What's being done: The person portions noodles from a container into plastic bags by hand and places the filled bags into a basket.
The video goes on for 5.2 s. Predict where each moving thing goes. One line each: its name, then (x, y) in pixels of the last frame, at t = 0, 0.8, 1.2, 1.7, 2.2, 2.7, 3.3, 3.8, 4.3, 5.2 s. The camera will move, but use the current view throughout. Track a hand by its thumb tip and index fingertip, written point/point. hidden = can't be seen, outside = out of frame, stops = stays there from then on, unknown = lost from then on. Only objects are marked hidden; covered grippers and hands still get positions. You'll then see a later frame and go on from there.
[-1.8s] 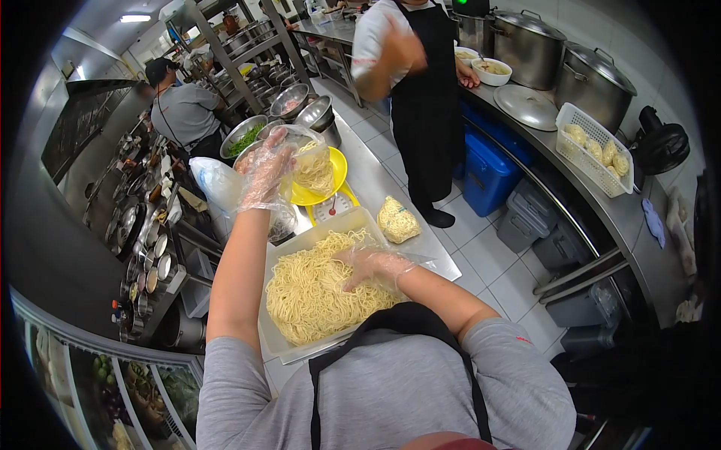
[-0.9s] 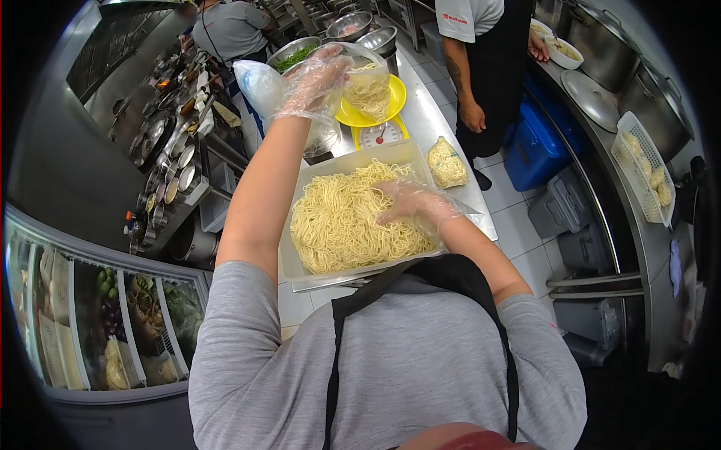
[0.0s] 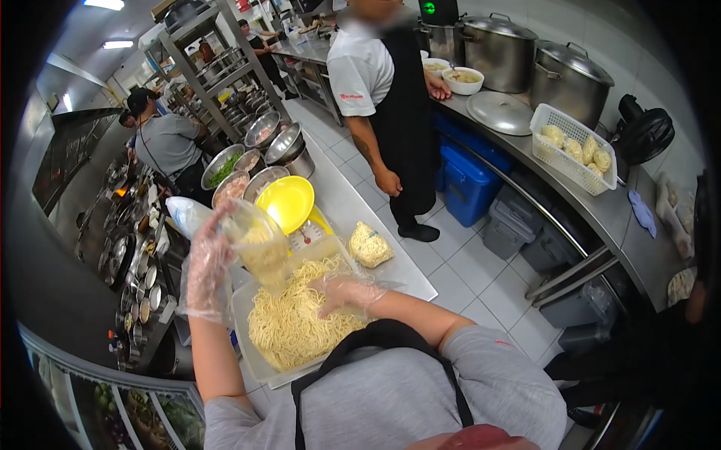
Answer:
clear plastic bag of noodles: (260, 247) (272, 307) (279, 299) (286, 300) (261, 307) (273, 337) (271, 321) (267, 316) (258, 320) (261, 310)
left hand: (231, 236)/(231, 206) (251, 321)/(243, 283) (258, 318)/(244, 287) (268, 315)/(250, 281) (249, 311)/(233, 283) (269, 321)/(263, 297) (282, 303)/(282, 291) (255, 293)/(249, 279) (248, 297)/(240, 290) (236, 300)/(225, 293)
right hand: (324, 316)/(313, 290) (460, 98)/(456, 80) (447, 86)/(443, 77) (285, 273)/(273, 268) (266, 312)/(242, 276) (228, 315)/(221, 309) (233, 302)/(237, 302) (257, 287)/(251, 272) (251, 293)/(244, 284) (276, 279)/(274, 269)

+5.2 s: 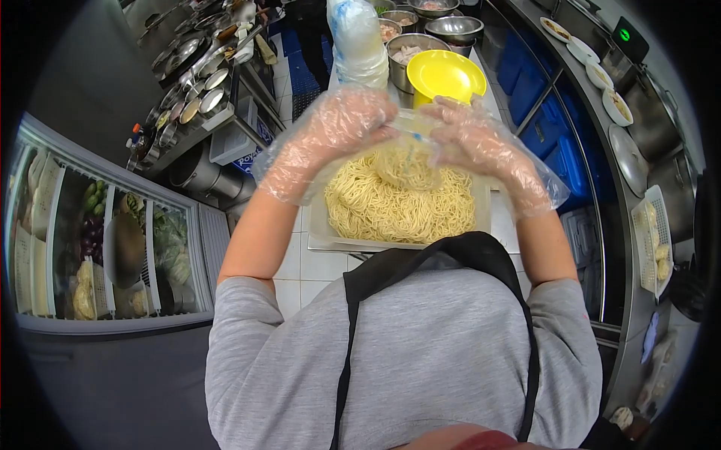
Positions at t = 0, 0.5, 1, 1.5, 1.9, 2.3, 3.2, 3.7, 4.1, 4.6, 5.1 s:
clear plastic bag of noodles: (408, 160) (420, 136) (392, 178) (413, 177) (414, 180) (423, 175) (436, 150) (446, 162) (459, 182) (471, 154) (444, 166)
left hand: (385, 132)/(377, 115) (393, 131)/(383, 121) (420, 165)/(408, 149) (420, 182)/(420, 172) (426, 184)/(427, 162) (413, 165)/(415, 144) (412, 134)/(413, 128) (440, 142)/(439, 128) (448, 158)/(445, 140) (447, 127)/(443, 111) (432, 161)/(438, 145)
right hand: (447, 139)/(451, 127) (437, 141)/(436, 117) (402, 154)/(404, 148) (425, 154)/(422, 134) (407, 146)/(397, 141) (437, 134)/(420, 130) (426, 159)/(447, 127) (445, 147)/(459, 112) (479, 166)/(479, 141) (455, 159)/(471, 130) (470, 167)/(464, 146)

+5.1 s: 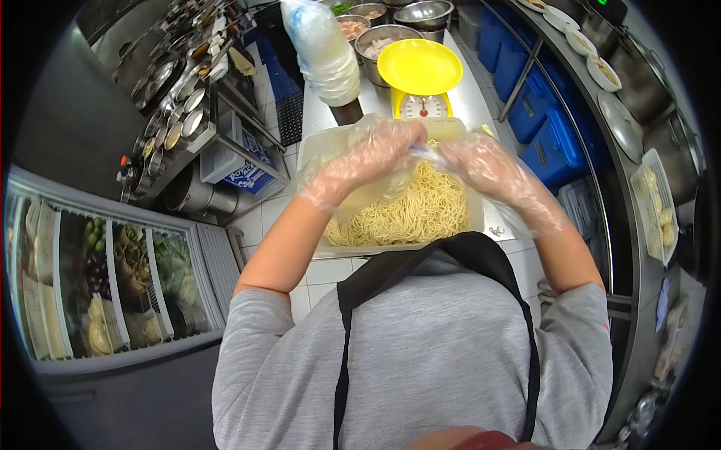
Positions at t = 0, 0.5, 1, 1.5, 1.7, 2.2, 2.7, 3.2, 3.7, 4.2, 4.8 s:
clear plastic bag of noodles: (424, 163) (408, 133) (399, 143) (390, 177) (395, 187) (389, 191) (384, 193) (382, 194) (385, 197) (412, 161) (687, 166)
left hand: (411, 159)/(415, 141) (378, 117)/(384, 114) (374, 141)/(377, 143) (382, 151)/(375, 153) (391, 163)/(384, 163) (387, 175)/(382, 166) (370, 163)/(369, 158) (380, 177)/(375, 172) (380, 192)/(383, 179) (410, 187)/(401, 156) (378, 184)/(373, 167)
right hand: (451, 161)/(442, 140) (402, 142)/(387, 142) (384, 166)/(385, 177) (390, 162)/(392, 158) (395, 152)/(390, 157) (394, 169)/(387, 161) (378, 180)/(382, 172) (380, 176)/(384, 166) (382, 214)/(384, 170) (425, 158)/(412, 142) (664, 144)/(658, 135)

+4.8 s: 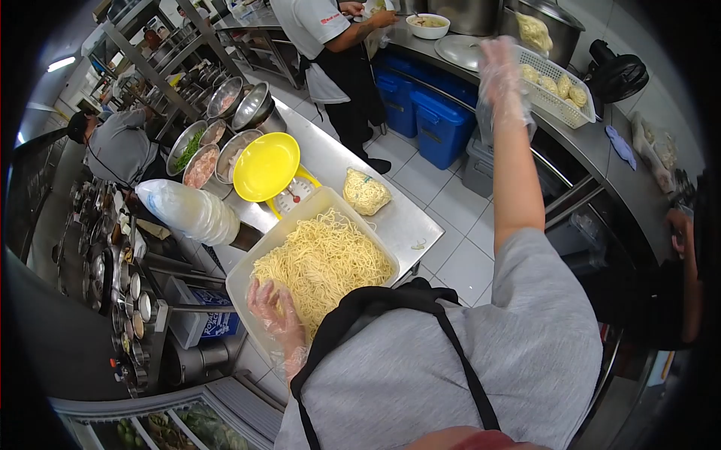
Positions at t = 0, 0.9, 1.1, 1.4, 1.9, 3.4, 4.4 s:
clear plastic bag: hidden (152, 222) (159, 212) (132, 212) (246, 242) (256, 286) (249, 284)
left hand: (285, 293)/(272, 284) (163, 249)/(124, 250) (172, 208)/(150, 192) (105, 180)/(96, 173) (183, 235)/(179, 226) (264, 314)/(253, 293) (261, 314)/(250, 295)
right hand: (497, 41)/(489, 38) (294, 276)/(295, 270) (296, 273)/(300, 270) (298, 270)/(302, 265) (284, 257)/(268, 179) (350, 272)/(333, 255) (306, 281)/(280, 264)

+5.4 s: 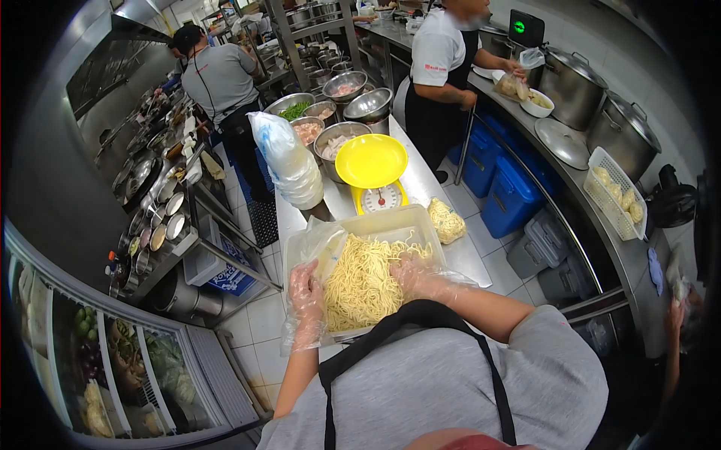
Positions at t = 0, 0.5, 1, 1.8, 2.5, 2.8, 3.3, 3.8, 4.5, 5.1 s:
clear plastic bag: (319, 250) (319, 250) (316, 248) (307, 225) (354, 258) (360, 245) (367, 248) (349, 271) (340, 276) (332, 274)
handful of yellow noodles: (397, 270) (395, 248) (392, 249) (392, 247) (375, 260) (371, 252) (371, 244) (359, 268) (347, 272) (337, 274)
left hand: (312, 284)/(316, 263) (313, 284)/(316, 263) (314, 283)/(314, 261) (299, 256)/(294, 232) (367, 292)/(378, 258) (355, 275)/(356, 270) (384, 284)/(382, 283) (344, 272)/(345, 253) (344, 277)/(330, 246) (319, 281)/(315, 256)
right hand: (400, 286)/(395, 265) (408, 267)/(388, 234) (405, 264)/(388, 230) (393, 269)/(383, 235) (371, 271)/(361, 265) (384, 252)/(372, 257) (371, 245)/(365, 244) (370, 292)/(367, 253) (355, 275)/(349, 256) (349, 291)/(332, 251)

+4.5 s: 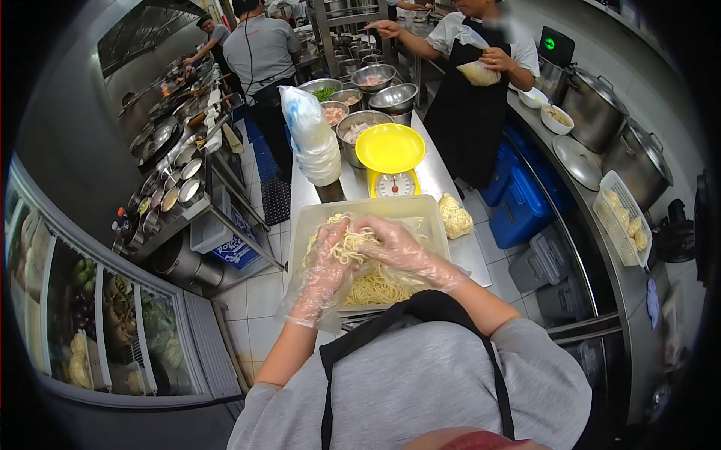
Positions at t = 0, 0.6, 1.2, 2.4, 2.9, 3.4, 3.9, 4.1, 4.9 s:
clear plastic bag: (347, 247) (339, 247) (338, 238) (348, 232) (346, 231) (348, 239) (338, 236) (333, 238) (343, 228)
handful of yellow noodles: (354, 244) (343, 247) (339, 222) (352, 233) (351, 233) (351, 233) (341, 222) (334, 229) (346, 227)
left hand: (350, 250)/(341, 219) (325, 253)/(325, 227) (333, 241)/(325, 214) (343, 227)/(333, 194) (341, 233)/(333, 196) (353, 249)/(350, 222) (346, 230)/(338, 208) (345, 235)/(334, 218) (333, 226)/(329, 203)
right hand: (361, 247)/(358, 227) (353, 265)/(343, 224) (341, 177)/(331, 172) (350, 223)/(355, 212) (358, 244)/(358, 227) (350, 221)/(345, 211) (345, 205)/(335, 193) (343, 226)/(336, 214) (350, 140)/(347, 122)

